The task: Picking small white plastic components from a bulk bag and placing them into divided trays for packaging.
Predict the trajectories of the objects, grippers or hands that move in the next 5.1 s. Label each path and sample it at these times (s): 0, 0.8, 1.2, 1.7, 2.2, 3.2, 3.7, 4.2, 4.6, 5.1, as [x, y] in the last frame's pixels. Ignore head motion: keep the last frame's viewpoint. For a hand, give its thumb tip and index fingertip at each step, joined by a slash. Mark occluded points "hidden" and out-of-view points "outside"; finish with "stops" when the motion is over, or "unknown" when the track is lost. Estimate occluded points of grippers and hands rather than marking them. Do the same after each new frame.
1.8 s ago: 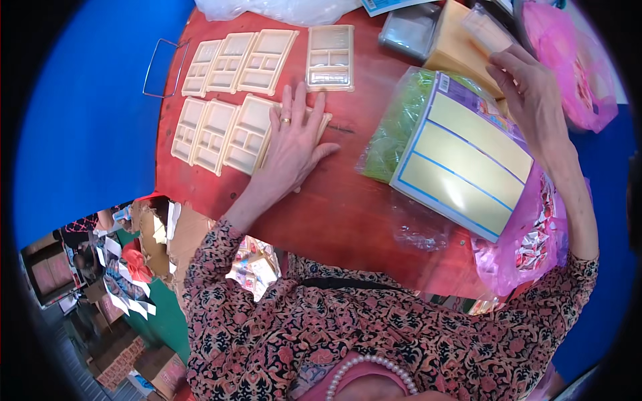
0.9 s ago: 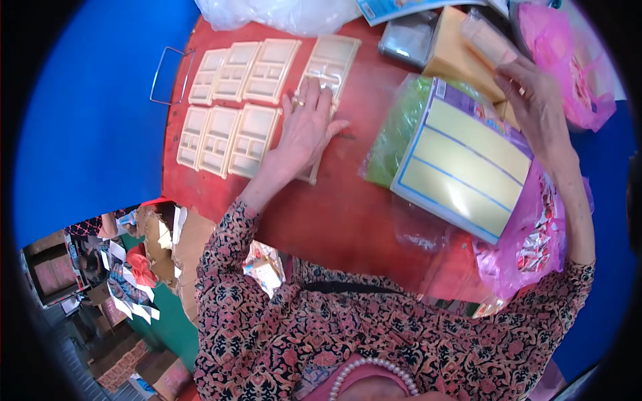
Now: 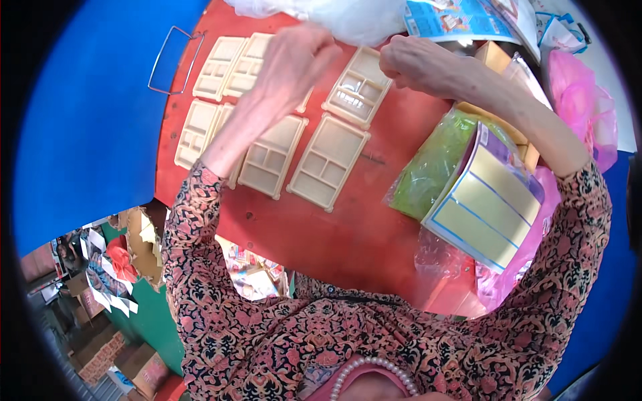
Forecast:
large translucent bag of white pieces: [331, 15] [331, 15] [331, 15] outside outside [337, 20] stops
handful of small white pieces: hidden hidden hidden hidden outside hidden hidden [280, 73] [288, 57] [295, 54]
left hand: [337, 49]/[322, 49] [338, 77]/[331, 78] outside outside outside outside outside [267, 39]/[281, 51] [293, 38]/[296, 47] [312, 55]/[300, 45]
right hand: [398, 77]/[392, 69] [400, 78]/[405, 77] [398, 67]/[386, 60] outside outside outside outside [285, 40]/[288, 47] [297, 41]/[304, 40] [313, 58]/[311, 42]

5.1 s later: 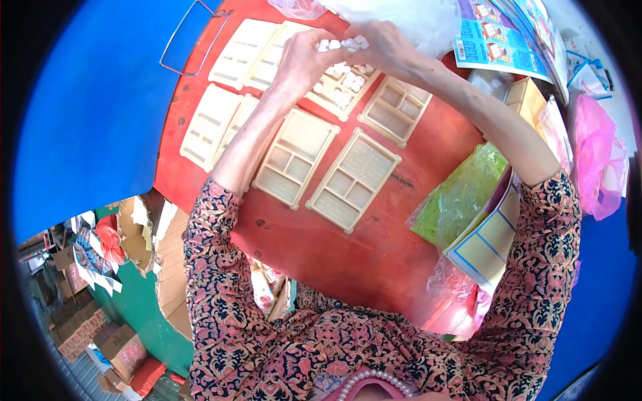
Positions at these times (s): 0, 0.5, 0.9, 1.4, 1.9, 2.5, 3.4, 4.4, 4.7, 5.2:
handful of small white pieces: [341, 46] [362, 52] [357, 81] stops
left hand: [347, 51]/[333, 39] [357, 59]/[351, 45] [340, 67]/[335, 59] [421, 38]/[416, 52] [416, 62]/[422, 58] [410, 66]/[416, 55] [384, 97]/[382, 87] [317, 35]/[315, 32] [304, 32]/[306, 25] [311, 25]/[309, 24]
right hand: [347, 56]/[347, 38] [369, 53]/[366, 37] [409, 68]/[411, 61] [407, 70]/[409, 50] [437, 72]/[425, 56] [444, 72]/[443, 68] [414, 82]/[415, 74] [369, 41]/[368, 35] [324, 24]/[320, 22] [333, 58]/[330, 51]

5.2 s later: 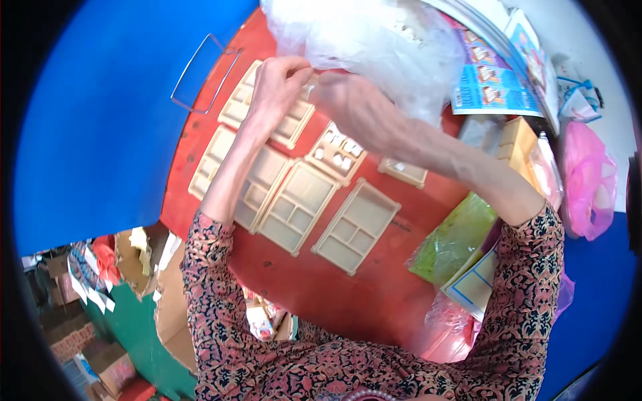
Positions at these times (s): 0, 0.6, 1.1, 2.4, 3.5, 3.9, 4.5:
large translucent bag of white pieces: [366, 45] [371, 27] [368, 23] [379, 53] [362, 25] [352, 15] [334, 20]
left hand: [312, 71]/[310, 69] [337, 46]/[348, 32] [335, 52]/[344, 32] [355, 52]/[357, 37] [378, 69]/[375, 63] [379, 79]/[379, 61] [376, 82]/[377, 67]
right hand: [331, 106]/[328, 99] [396, 96]/[380, 74] [399, 37]/[400, 39] [414, 101]/[407, 90] [411, 100]/[410, 99] [407, 21]/[402, 16] [348, 9]/outside

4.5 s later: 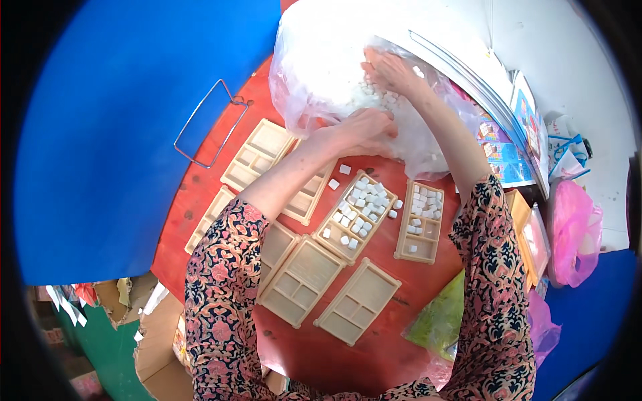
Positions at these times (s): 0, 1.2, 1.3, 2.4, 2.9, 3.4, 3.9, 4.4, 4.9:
large translucent bag of white pieces: [361, 85] [382, 132] stops
handful of small white pieces: hidden hidden hidden [399, 76] [390, 100] [334, 142] [323, 139] [333, 136] [332, 118]
left hand: [387, 152]/[389, 135] [400, 103]/[395, 102] [403, 93]/[398, 92] [413, 66]/[412, 73] [296, 146]/[286, 153] [307, 126]/[297, 126] [307, 142]/[297, 141] [311, 145]/[306, 143] [275, 129]/[273, 126]
right hand: [363, 66]/[365, 52] [372, 98]/[372, 89] [370, 97]/[370, 89] [373, 93]/[374, 88] [377, 77]/[369, 75] [312, 150]/[312, 142] [320, 154]/[318, 132] [333, 145]/[332, 135] [312, 134]/[308, 130]

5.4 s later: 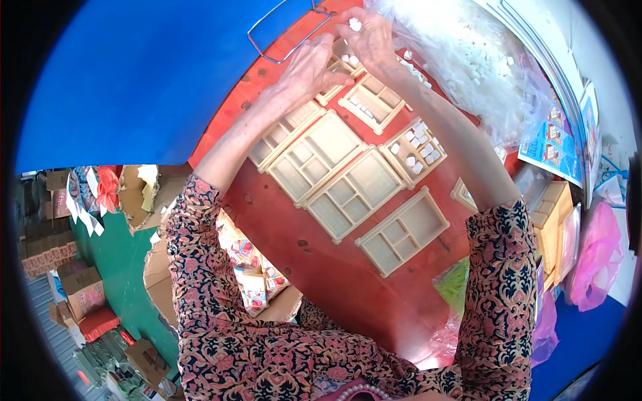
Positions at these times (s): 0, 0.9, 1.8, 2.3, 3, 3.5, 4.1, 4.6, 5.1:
handful of small white pieces: [355, 26] [357, 30] [363, 43] [377, 35] [268, 99] [280, 104] stops
left hand: [351, 80]/[327, 54] [347, 80]/[332, 46] [347, 75]/[332, 37] [331, 61]/[312, 35] [255, 84]/[266, 84] [301, 41]/[304, 34] [316, 28]/[320, 25] [327, 36]/[327, 33] [317, 50]/[314, 45]
right hand: [334, 28]/[337, 22] [349, 27]/[346, 22] [356, 46]/[354, 36] [364, 38]/[361, 31] [268, 103]/[264, 90] [452, 1]/outside [457, 38]/[454, 29] [464, 34]/[461, 29] [462, 35]/[458, 28]

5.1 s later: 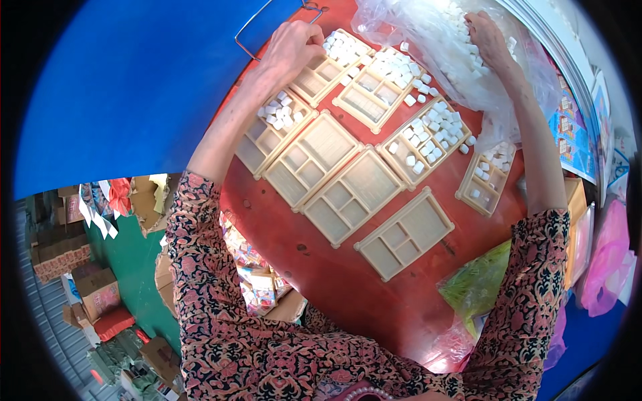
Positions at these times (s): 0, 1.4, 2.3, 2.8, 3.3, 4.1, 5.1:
left hand: [319, 50]/[316, 45] [327, 33]/[330, 25] [337, 27]/[341, 22] [342, 29]/[345, 29] [353, 64]/[349, 45] [338, 51]/[336, 46] [328, 56]/[348, 48]
right hand: [472, 24]/[467, 17] [466, 23]/[461, 14] [464, 20]/[463, 17] [468, 21]/[469, 20] [449, 17]/[454, 16] [460, 22]/[464, 17] [464, 28]/[470, 28]

